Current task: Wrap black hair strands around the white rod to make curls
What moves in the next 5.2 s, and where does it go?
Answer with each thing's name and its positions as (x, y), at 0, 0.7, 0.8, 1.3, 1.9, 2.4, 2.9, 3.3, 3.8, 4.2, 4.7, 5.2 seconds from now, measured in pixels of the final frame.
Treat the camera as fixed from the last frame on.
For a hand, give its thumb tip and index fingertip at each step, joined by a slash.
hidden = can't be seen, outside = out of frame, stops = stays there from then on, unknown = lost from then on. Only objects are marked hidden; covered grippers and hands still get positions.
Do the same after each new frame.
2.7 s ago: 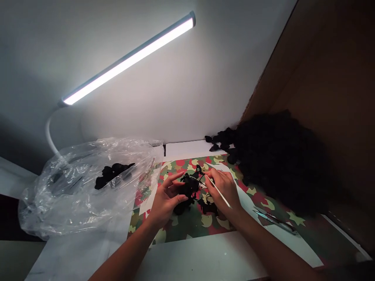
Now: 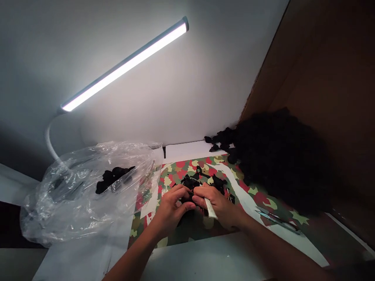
white rod: (210, 209) (205, 184) (198, 193) (223, 171) (216, 206) (213, 194) (229, 197) (230, 197) (212, 183) (210, 184) (195, 209) (205, 170)
small black hair piece: (190, 196) (184, 193) (187, 193) (184, 193) (184, 193) (188, 202) (187, 191) (187, 190) (189, 195) (188, 196) (190, 195) (177, 198)
left hand: (194, 201)/(187, 205) (188, 196)/(186, 185) (189, 199)/(185, 187) (188, 195)/(185, 189) (190, 196)/(182, 190) (195, 208)/(187, 198) (184, 192)/(182, 184) (187, 193)/(188, 186) (194, 202)/(187, 190) (191, 200)/(186, 196) (195, 200)/(191, 198) (178, 195)/(176, 199)
right hand: (192, 196)/(205, 206) (199, 181)/(196, 190) (192, 190)/(192, 192) (211, 172)/(202, 184) (194, 194)/(196, 201) (205, 180)/(200, 184) (201, 185)/(203, 191) (205, 183)/(202, 186) (193, 187)/(199, 199) (192, 187)/(199, 200) (199, 193)/(198, 201) (196, 174)/(199, 183)

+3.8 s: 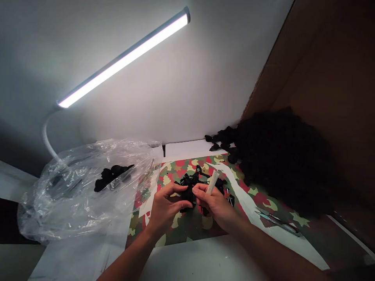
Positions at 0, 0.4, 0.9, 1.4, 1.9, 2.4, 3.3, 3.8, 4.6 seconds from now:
white rod: (212, 183) (210, 185) (194, 210) (205, 170) (213, 170) (224, 198) (223, 194) (218, 194) (227, 187)
small black hair piece: (188, 195) (188, 196) (189, 196) (176, 198) (179, 194) (184, 196) (185, 201) (184, 198) (181, 198)
left hand: (193, 203)/(187, 191) (191, 201)/(186, 196) (194, 201)/(190, 199) (177, 196)/(175, 200) (183, 194)/(176, 189) (187, 197)/(173, 191) (192, 203)/(176, 195) (190, 202)/(177, 197) (187, 198)/(169, 196)
right hand: (192, 188)/(198, 200) (192, 188)/(199, 201) (198, 193)/(197, 202) (195, 174)/(198, 183) (205, 170)/(200, 181) (193, 194)/(200, 199) (198, 182)/(197, 186) (191, 195)/(195, 203) (197, 183)/(205, 189)

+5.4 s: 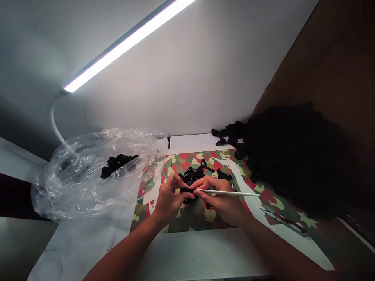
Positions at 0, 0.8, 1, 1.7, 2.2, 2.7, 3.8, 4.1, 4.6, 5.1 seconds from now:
white rod: (229, 193) (235, 184) (235, 186) (225, 197) (225, 183) (220, 180) (230, 190) (225, 192) (224, 199) (221, 197)
small black hair piece: (187, 191) (186, 188) (186, 189) (188, 183) (187, 186) (188, 185) (186, 193) (185, 193) (185, 193) (188, 199)
left hand: (193, 194)/(179, 188) (188, 188)/(173, 184) (187, 188)/(173, 183) (188, 184)/(187, 170) (195, 194)/(190, 180) (190, 187)/(186, 184) (196, 200)/(192, 196) (196, 198)/(189, 197) (196, 199)/(190, 197) (198, 208)/(194, 202)
right hand: (195, 190)/(199, 199) (202, 179)/(207, 185) (202, 181)/(208, 188) (195, 188)/(198, 195) (195, 185)/(198, 190) (196, 182)/(201, 189) (200, 182)/(200, 188) (194, 193)/(197, 200) (194, 193)/(199, 202) (198, 182)/(196, 187)

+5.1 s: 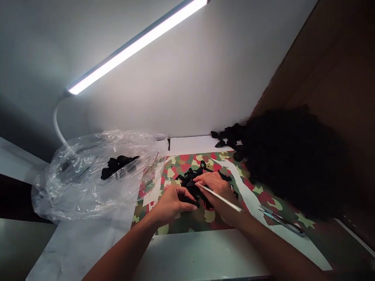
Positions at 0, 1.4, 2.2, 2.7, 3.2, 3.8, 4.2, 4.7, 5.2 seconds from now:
white rod: (220, 197) (221, 194) (229, 183) (228, 204) (233, 198) (233, 206) (232, 206) (217, 221) (231, 189)
small black hair piece: (187, 200) (184, 196) (186, 191) (188, 187) (189, 186) (192, 182) (191, 188) (188, 188) (191, 188)
left hand: (197, 209)/(193, 203) (195, 203)/(188, 201) (196, 200)/(192, 189) (195, 192)/(188, 184) (193, 191)/(182, 175) (186, 188)/(187, 169) (195, 194)/(190, 184) (190, 187)/(187, 184) (194, 195)/(194, 180)
right hand: (198, 183)/(196, 188) (192, 196)/(197, 203) (206, 173)/(208, 179) (195, 181)/(203, 197) (197, 179)/(206, 196) (202, 176)/(210, 190) (196, 180)/(207, 197) (190, 194)/(190, 193) (197, 180)/(200, 196)

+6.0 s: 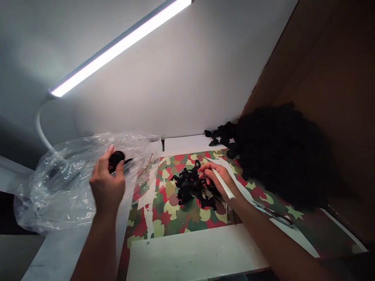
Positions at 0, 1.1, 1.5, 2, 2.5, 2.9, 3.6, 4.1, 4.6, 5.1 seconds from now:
white rod: (223, 183) (229, 185) (216, 191) (212, 192) (220, 176) (216, 190) (217, 196) (218, 183) (197, 204) (203, 190)
left hand: (123, 163)/(113, 149) (184, 183)/(179, 178) (186, 184)/(180, 178) (188, 188)/(181, 178) (186, 185)/(187, 178) (185, 184)/(183, 177) (186, 185)/(181, 182) (186, 185)/(177, 187) (190, 189)/(179, 191) (193, 192)/(182, 191)
right hand: (202, 168)/(200, 172) (203, 167)/(194, 170) (190, 183)/(195, 190) (189, 185)/(190, 191) (201, 170)/(206, 177) (190, 183)/(191, 189) (192, 184)/(187, 186) (194, 180)/(197, 187) (190, 186)/(189, 193) (190, 188)/(187, 190)

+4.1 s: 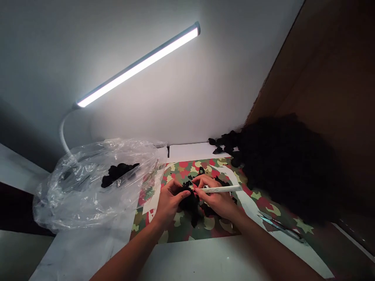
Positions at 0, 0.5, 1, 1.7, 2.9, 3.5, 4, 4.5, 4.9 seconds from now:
white rod: (221, 190) (201, 211) (207, 197) (197, 202) (204, 191) (206, 185) (208, 177) (189, 201) (203, 201)
small black hair piece: (187, 190) (187, 194) (188, 194) (187, 196) (186, 191) (186, 190) (183, 188) (189, 190) (180, 187)
left hand: (190, 190)/(181, 192) (194, 195)/(183, 196) (196, 198)/(185, 197) (197, 200)/(188, 199) (191, 195)/(188, 187) (193, 195)/(187, 186) (187, 189)/(179, 190) (188, 190)/(183, 195) (177, 180)/(173, 186)
right hand: (197, 186)/(200, 193) (194, 192)/(192, 199) (194, 194)/(191, 196) (197, 189)/(195, 196) (190, 191)/(192, 188) (189, 189)/(194, 194) (209, 182)/(211, 182) (192, 195)/(189, 195) (195, 193)/(205, 204)

